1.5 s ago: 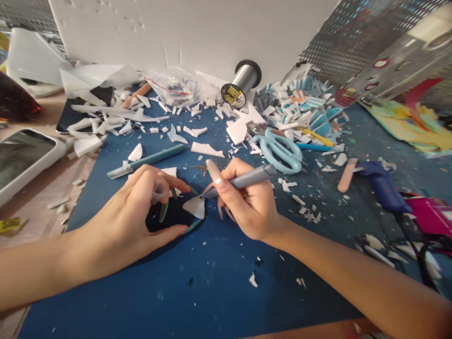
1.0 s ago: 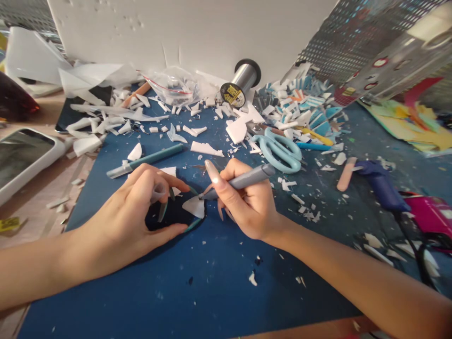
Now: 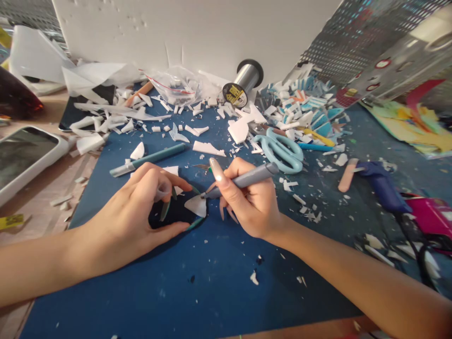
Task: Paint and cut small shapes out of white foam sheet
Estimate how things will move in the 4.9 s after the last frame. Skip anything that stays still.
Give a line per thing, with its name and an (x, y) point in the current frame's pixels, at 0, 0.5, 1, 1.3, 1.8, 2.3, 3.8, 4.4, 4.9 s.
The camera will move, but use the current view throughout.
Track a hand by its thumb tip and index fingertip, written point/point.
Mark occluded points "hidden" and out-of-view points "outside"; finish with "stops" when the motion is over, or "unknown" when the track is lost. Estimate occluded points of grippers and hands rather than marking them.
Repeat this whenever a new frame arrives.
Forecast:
gray marker pen: (242, 181) (241, 181) (240, 181) (241, 181) (241, 191) (224, 190) (209, 123) stops
teal marker pen: (155, 157) (155, 157) (155, 157) (155, 157) (155, 157) (155, 157) (221, 241) (242, 305) hidden
left hand: (184, 211)/(159, 205) (185, 213)/(161, 205) (185, 212)/(161, 204) (184, 211)/(161, 204) (188, 230)/(169, 216) (177, 249)/(181, 230) (178, 279)/(165, 258) outside/(174, 283) (154, 293)/(167, 261)
right hand: (213, 175)/(227, 197) (213, 175)/(224, 195) (212, 178)/(222, 198) (213, 177)/(222, 196) (231, 201)/(231, 207) (209, 253)/(209, 233) unknown

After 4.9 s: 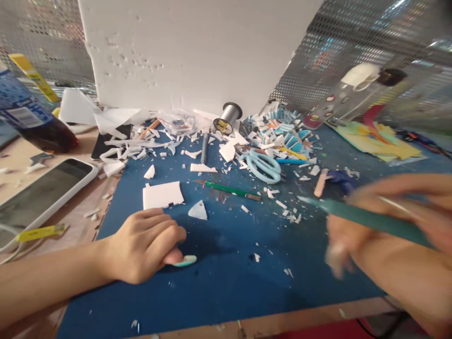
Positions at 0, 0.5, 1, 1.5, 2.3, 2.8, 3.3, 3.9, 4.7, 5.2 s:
teal marker pen: (371, 220) (235, 184) (219, 192) (214, 195) (209, 195) (226, 195) (221, 204) (223, 216) (210, 193) (200, 199)
small triangular foam piece: (198, 211) (198, 211) (198, 211) hidden hidden (182, 203) (175, 208) (175, 213) (178, 202) (175, 208)
left hand: (174, 259)/(178, 250) (182, 242)/(174, 256) (183, 249)/(176, 269) (190, 250)/(176, 265) (191, 264)/(179, 264) (184, 225)/(189, 183) (185, 215)/(188, 190) (183, 220)/(189, 191) (168, 222)/(156, 173) unknown
right hand: (340, 181)/(324, 173) (211, 180)/(210, 199) (187, 197)/(204, 210) (184, 202)/(183, 213) (178, 201)/(197, 213) (196, 196)/(200, 200) (190, 206)/(195, 210) (183, 214)/(192, 218) (195, 182)/(200, 197) (189, 187)/(187, 201)

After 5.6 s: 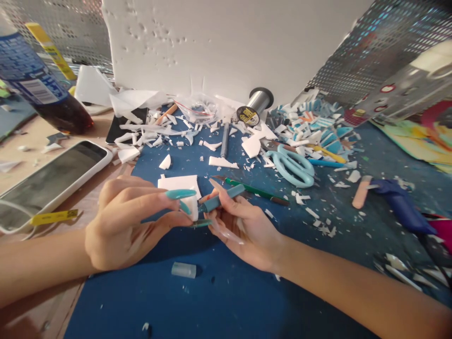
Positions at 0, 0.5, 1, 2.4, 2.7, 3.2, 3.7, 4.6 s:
teal marker pen: (222, 199) (222, 197) (223, 196) (251, 206) (284, 197) (282, 188) (283, 181) (260, 221)
clear pen cap: (184, 270) (184, 270) (184, 270) (184, 270) (184, 270) (184, 270) (184, 270) (194, 221)
small triangular foam piece: (192, 207) (192, 206) (192, 206) (196, 206) (201, 202) (205, 213) (209, 205) (209, 205)
right hand: (216, 188)/(213, 202) (216, 186)/(219, 201) (216, 187)/(220, 199) (215, 204)/(222, 219) (246, 184)/(249, 201) (250, 173)/(252, 192) (259, 171)/(255, 184) (254, 210)/(231, 223)

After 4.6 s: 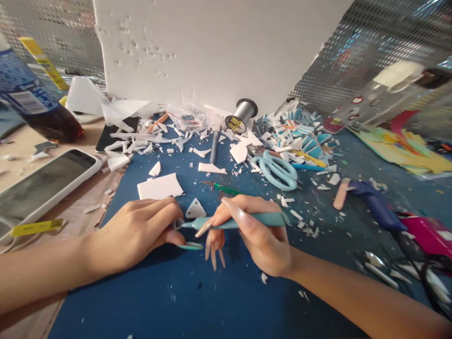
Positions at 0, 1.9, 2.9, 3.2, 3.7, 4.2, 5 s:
teal marker pen: (237, 221) (192, 261) (197, 227) (227, 171) (216, 184) (227, 157) (237, 166)
clear pen cap: (177, 224) (156, 257) (166, 216) (208, 159) (195, 168) (211, 140) (219, 151)
small triangular foam piece: (196, 209) (196, 209) (196, 209) (196, 209) (200, 204) (209, 174) (208, 175)
rectangular white foam piece: (160, 187) (160, 187) (160, 187) (168, 187) (165, 189) (183, 235) (201, 230)
narrow white foam scrap: (211, 169) (211, 169) (211, 169) (211, 169) (211, 169) (214, 161) (211, 159)
left hand: (186, 230)/(176, 225) (143, 256)/(173, 241) (167, 221)/(181, 192) (172, 190)/(169, 167) (172, 192)/(164, 163) (189, 236)/(185, 185) (188, 250)/(196, 206)
right hand: (231, 212)/(211, 225) (197, 283)/(210, 264) (201, 220)/(214, 245) (229, 168)/(233, 190) (200, 220)/(201, 197) (209, 181)/(215, 171) (232, 173)/(235, 172)

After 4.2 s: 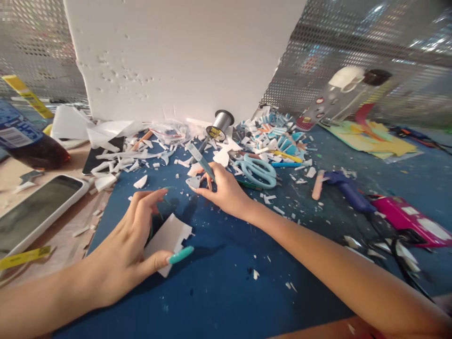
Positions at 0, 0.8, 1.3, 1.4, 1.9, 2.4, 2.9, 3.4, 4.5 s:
teal marker pen: (205, 165) (214, 172) (221, 170) stops
clear pen cap: (192, 150) (201, 159) (206, 162) stops
rectangular white foam piece: (168, 243) (186, 236) (187, 236) (186, 236) (186, 237) (186, 225) (186, 225) (186, 225) (197, 219)
white marker with blue end: hidden hidden hidden hidden (271, 139) (205, 236) (211, 261) (298, 207) (233, 194)
translucent blue marker cap: hidden hidden hidden hidden hidden (158, 244) (165, 256) (156, 226) (152, 257)
left hand: (174, 243)/(169, 195) (175, 256)/(180, 214) (174, 251)/(185, 222) (173, 251)/(184, 221) (164, 236)/(175, 215) (157, 250)/(170, 239) (165, 259)/(169, 250) (142, 221)/(151, 228) (164, 251)/(156, 254)
right hand: (194, 188)/(198, 178) (213, 178)/(217, 177) (268, 151)/(274, 154) (269, 154)/(270, 155) (282, 107)/(280, 109) (184, 243)/(215, 205) (189, 261)/(166, 235) (304, 202)/(273, 166) (205, 222)/(220, 206)

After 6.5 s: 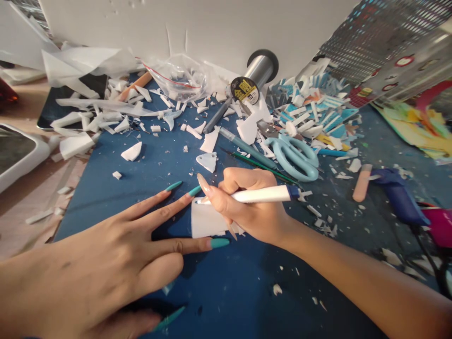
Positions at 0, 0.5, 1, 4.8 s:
white marker with blue end: (251, 196) (252, 201) (255, 207) (258, 204)
left hand: (150, 290)/(167, 278) (152, 297)/(169, 278) (152, 302)/(167, 278) (156, 299)/(177, 279)
right hand: (202, 192)/(245, 208) (207, 195)/(255, 207) (207, 207)/(258, 210) (208, 202)/(258, 209)

